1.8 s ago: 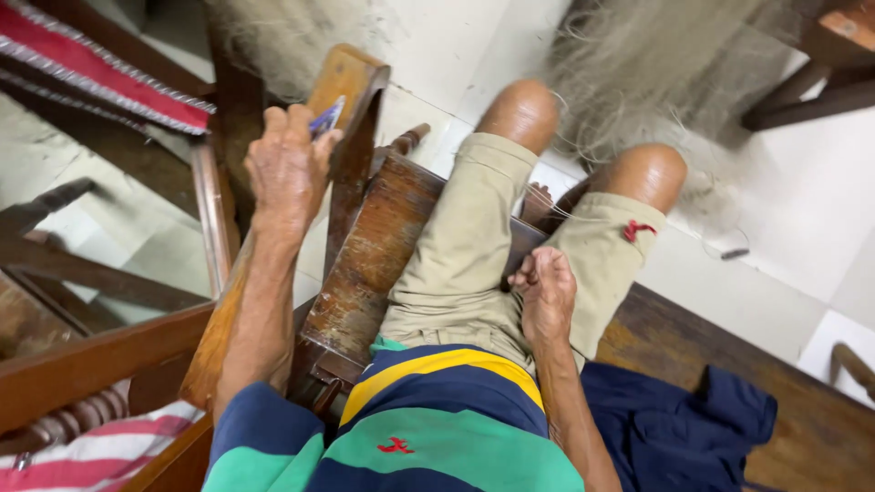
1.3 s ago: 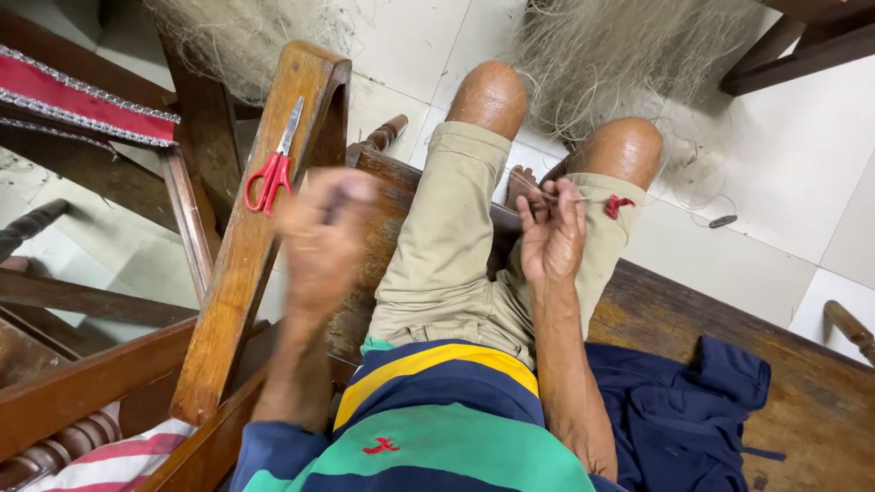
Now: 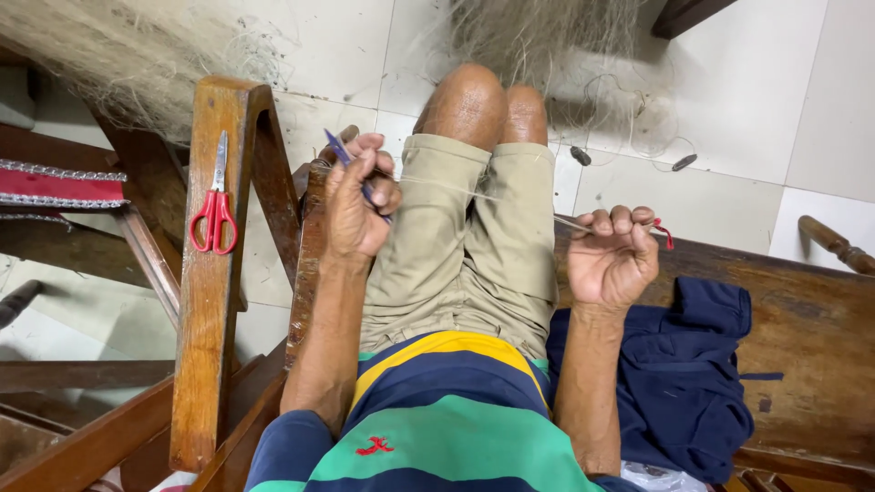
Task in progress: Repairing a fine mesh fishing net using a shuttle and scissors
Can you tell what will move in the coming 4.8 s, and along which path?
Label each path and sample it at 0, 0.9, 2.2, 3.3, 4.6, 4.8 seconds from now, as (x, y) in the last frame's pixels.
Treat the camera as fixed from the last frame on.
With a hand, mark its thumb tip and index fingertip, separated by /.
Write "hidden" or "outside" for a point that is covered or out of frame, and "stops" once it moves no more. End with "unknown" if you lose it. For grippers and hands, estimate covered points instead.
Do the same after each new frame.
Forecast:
blue netting shuttle: (350, 164) (340, 189) (302, 199) (331, 196) (399, 227) (438, 247)
fishing net line with red ribbon: (656, 227) (650, 250) (564, 216) (606, 231) (602, 216) (600, 214)
left hand: (370, 154)/(376, 140) (358, 175)/(370, 171) (328, 196)/(343, 186) (344, 180)/(351, 176) (408, 207)/(409, 207) (455, 235)/(459, 242)
right hand: (640, 228)/(641, 215) (632, 241)/(638, 228) (528, 213)/(511, 198) (534, 236)/(531, 209) (549, 237)/(543, 218) (548, 233)/(542, 216)

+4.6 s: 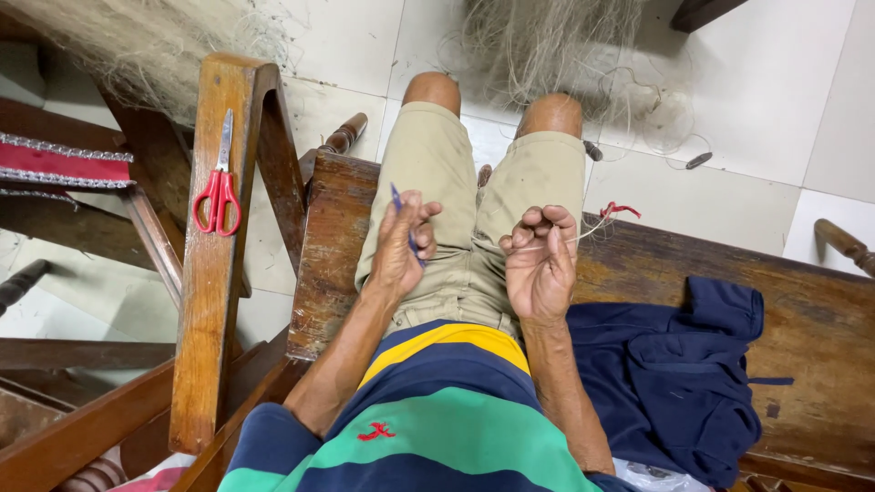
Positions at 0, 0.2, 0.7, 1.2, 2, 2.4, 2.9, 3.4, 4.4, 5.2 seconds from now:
blue netting shuttle: (403, 215) (442, 237) (443, 185) (454, 213) (550, 223) (512, 197) (498, 195) (533, 191) (521, 196) (522, 198)
fishing net line with red ribbon: (612, 209) (611, 207) (625, 216) (634, 230) (815, 235) (774, 211) (726, 206) (730, 215) (689, 221) (671, 216)
left hand: (413, 194)/(415, 195) (461, 225)/(464, 232) (468, 173)/(471, 174) (478, 205)/(480, 209) (575, 220)/(579, 223) (535, 190)/(540, 193) (523, 183)/(530, 183) (574, 191)/(573, 191) (557, 195)/(560, 200) (559, 198)/(560, 201)
right hand: (557, 229)/(551, 210) (556, 225)/(550, 207) (576, 226)/(576, 207) (585, 249)/(586, 221) (765, 252)/(765, 226) (722, 226)/(733, 197) (685, 211)/(687, 183) (676, 211)/(689, 185) (628, 217)/(639, 194) (620, 215)/(614, 210)

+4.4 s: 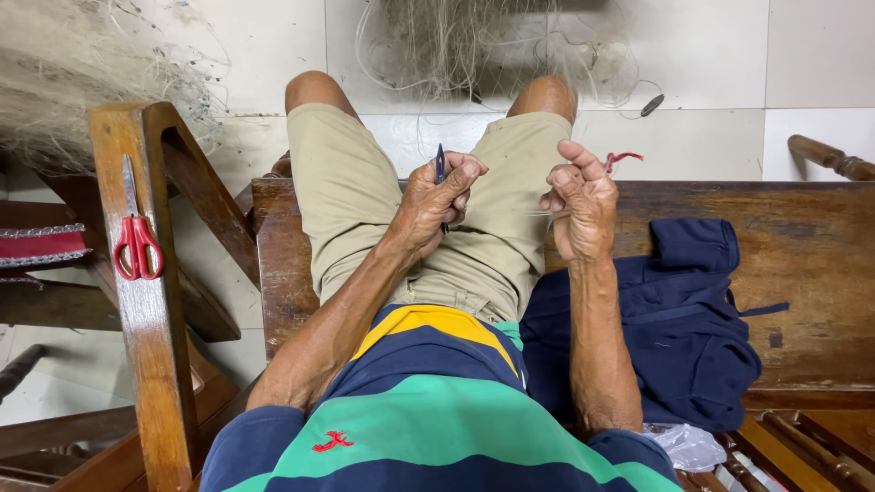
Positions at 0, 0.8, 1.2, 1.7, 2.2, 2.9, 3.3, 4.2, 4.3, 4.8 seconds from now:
blue netting shuttle: (440, 172) (443, 174) (442, 166) (459, 172) (481, 186) (483, 177) (503, 198) (468, 176) (472, 176) (498, 180)
fishing net line with red ribbon: (614, 159) (598, 158) (622, 157) (641, 167) (677, 175) (682, 185) (662, 186) (615, 181) (618, 176) (628, 170)
left hand: (474, 163)/(481, 168) (478, 165)/(484, 169) (477, 157)/(484, 159) (492, 164)/(500, 167) (510, 178)/(520, 191) (516, 170)/(524, 183) (547, 206)/(549, 202) (501, 169)/(498, 175) (508, 175)/(504, 175) (536, 186)/(534, 189)
right hand: (558, 170)/(566, 145) (552, 170)/(545, 167) (586, 161)/(576, 156) (613, 178)/(608, 154) (668, 194)/(657, 154) (681, 211)/(671, 159) (658, 216)/(645, 165) (579, 203)/(577, 169) (581, 198)/(581, 165) (600, 197)/(591, 184)

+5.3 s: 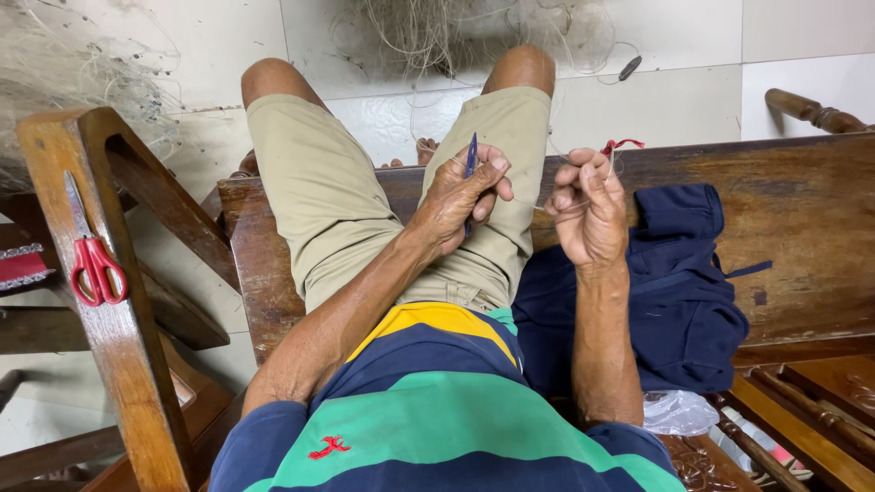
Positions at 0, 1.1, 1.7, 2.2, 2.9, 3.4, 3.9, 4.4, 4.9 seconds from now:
blue netting shuttle: (470, 161) (466, 173) (465, 173) (472, 182) (453, 171) (457, 168) (461, 167) (459, 165) (463, 172)
fishing net line with red ribbon: (612, 146) (596, 152) (596, 153) (604, 152) (624, 152) (632, 146) (630, 141) (625, 144) (615, 141)
left hand: (506, 158)/(504, 163) (498, 170)/(499, 171) (496, 172)/(496, 175) (505, 186)/(505, 188) (484, 162)/(485, 166) (489, 162)/(490, 164) (496, 162)/(497, 167) (493, 160)/(494, 165) (495, 171)/(498, 174)
right hand: (587, 167)/(577, 154) (544, 202)/(550, 167) (556, 192)/(552, 168) (569, 185)/(561, 180) (603, 173)/(594, 169) (610, 168)/(601, 166) (611, 163)/(603, 159) (592, 179)/(600, 159) (575, 176)/(586, 156)

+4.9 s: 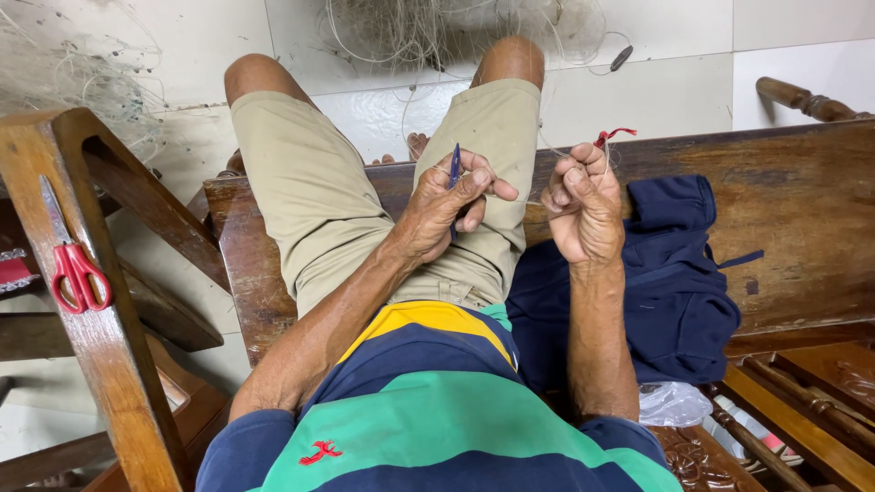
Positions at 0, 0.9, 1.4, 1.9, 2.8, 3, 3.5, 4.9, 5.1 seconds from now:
blue netting shuttle: (454, 171) (455, 173) (452, 174) (439, 164) (279, 156) (238, 144) (170, 154) (86, 92) (102, 92)
fishing net line with red ribbon: (607, 137) (587, 138) (611, 144) (624, 145) (565, 195) (540, 187) (458, 163) (376, 115) (385, 99)
left hand: (486, 170)/(489, 172) (486, 176)/(489, 176) (483, 173)/(486, 175) (468, 158)/(472, 160) (290, 138)/(302, 145) (252, 128)/(265, 137) (179, 131)/(195, 142) (114, 76)/(121, 83) (132, 78)/(140, 84)
right hand: (567, 172)/(578, 152) (537, 181)/(534, 175) (594, 166)/(578, 159) (608, 165)/(589, 154) (546, 186)/(543, 173) (544, 185)/(525, 171) (502, 196)/(552, 82) (695, 2)/outside outside

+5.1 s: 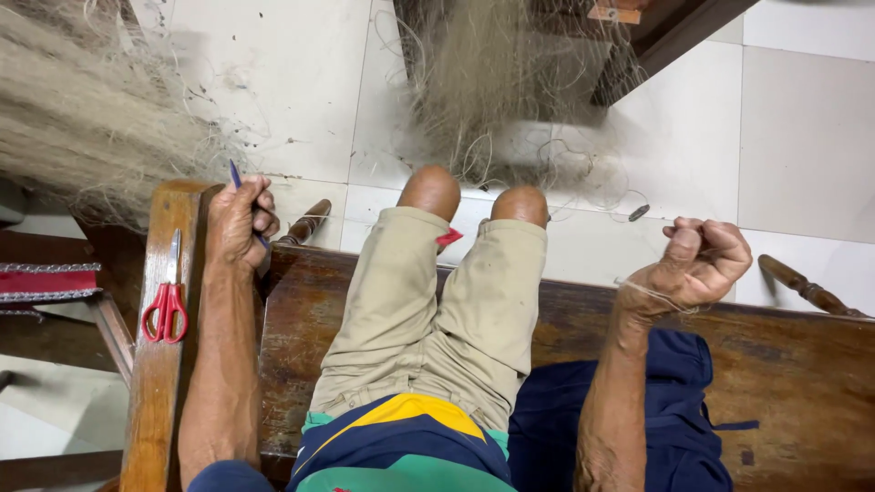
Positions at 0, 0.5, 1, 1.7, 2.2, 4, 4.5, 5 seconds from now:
blue netting shuttle: (238, 183) (315, 210) (369, 207) (358, 214) (350, 216) hidden (297, 173) (314, 186)
fishing net line with red ribbon: (447, 239) (473, 282) (458, 282) (462, 294) (462, 294) (485, 311) (455, 312) (497, 289)
left hand: (262, 178)/(265, 182) (333, 209)/(332, 207) (383, 208)/(376, 201) (372, 212)/(372, 213) (366, 209)/(370, 212) unknown
right hand: (695, 230)/(711, 231) (721, 260)/(634, 208) (718, 266)/(637, 136) (709, 244)/(625, 143) (702, 234)/(614, 138) (661, 241)/(580, 148) (669, 252)/(595, 166) (697, 250)/(615, 152)

